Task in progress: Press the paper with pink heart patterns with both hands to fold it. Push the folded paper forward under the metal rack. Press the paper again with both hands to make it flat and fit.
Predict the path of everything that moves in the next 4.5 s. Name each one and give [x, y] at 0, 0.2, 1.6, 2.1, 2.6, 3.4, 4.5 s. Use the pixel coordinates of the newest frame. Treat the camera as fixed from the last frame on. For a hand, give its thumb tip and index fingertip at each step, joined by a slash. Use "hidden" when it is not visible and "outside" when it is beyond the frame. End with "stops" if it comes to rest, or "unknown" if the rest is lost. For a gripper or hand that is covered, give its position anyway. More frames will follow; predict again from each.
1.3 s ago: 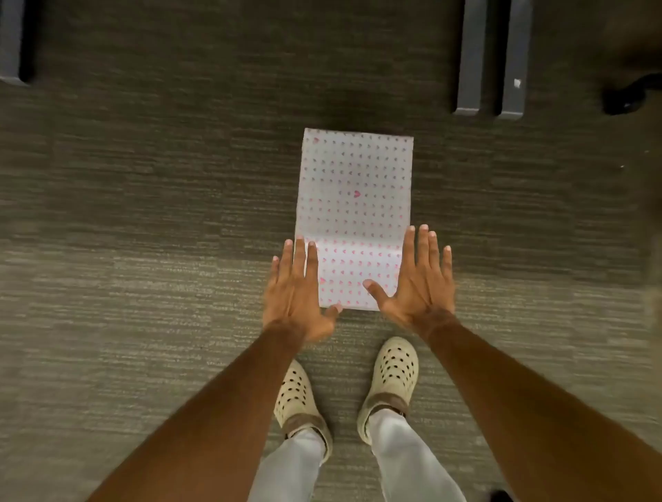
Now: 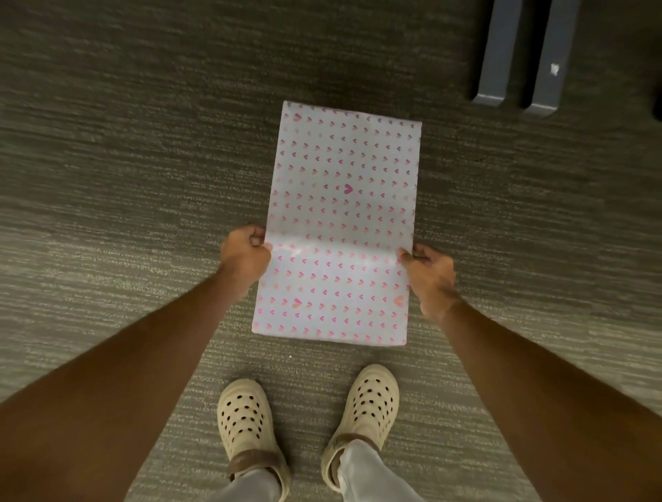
box wrapped in white paper with pink hearts: [341, 225] [350, 220] outside outside outside stops
left hand: [267, 243]/[272, 235] [271, 232]/[276, 225] outside outside outside outside outside
right hand: [399, 250]/[402, 245] [409, 242]/[414, 238] [454, 1]/[454, 15] outside outside outside outside

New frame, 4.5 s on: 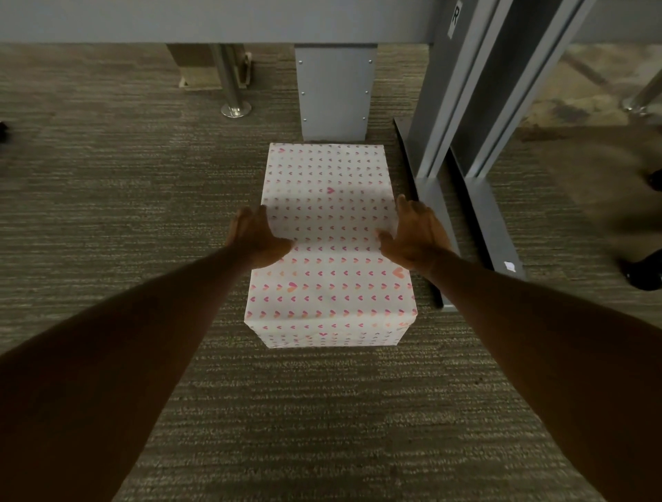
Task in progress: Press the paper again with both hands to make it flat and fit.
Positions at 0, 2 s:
box wrapped in white paper with pink hearts: [329, 238] [383, 215]
left hand: [291, 242]/[267, 207] [341, 218]/[318, 199]
right hand: [378, 233]/[396, 205] [422, 206]/[441, 202]

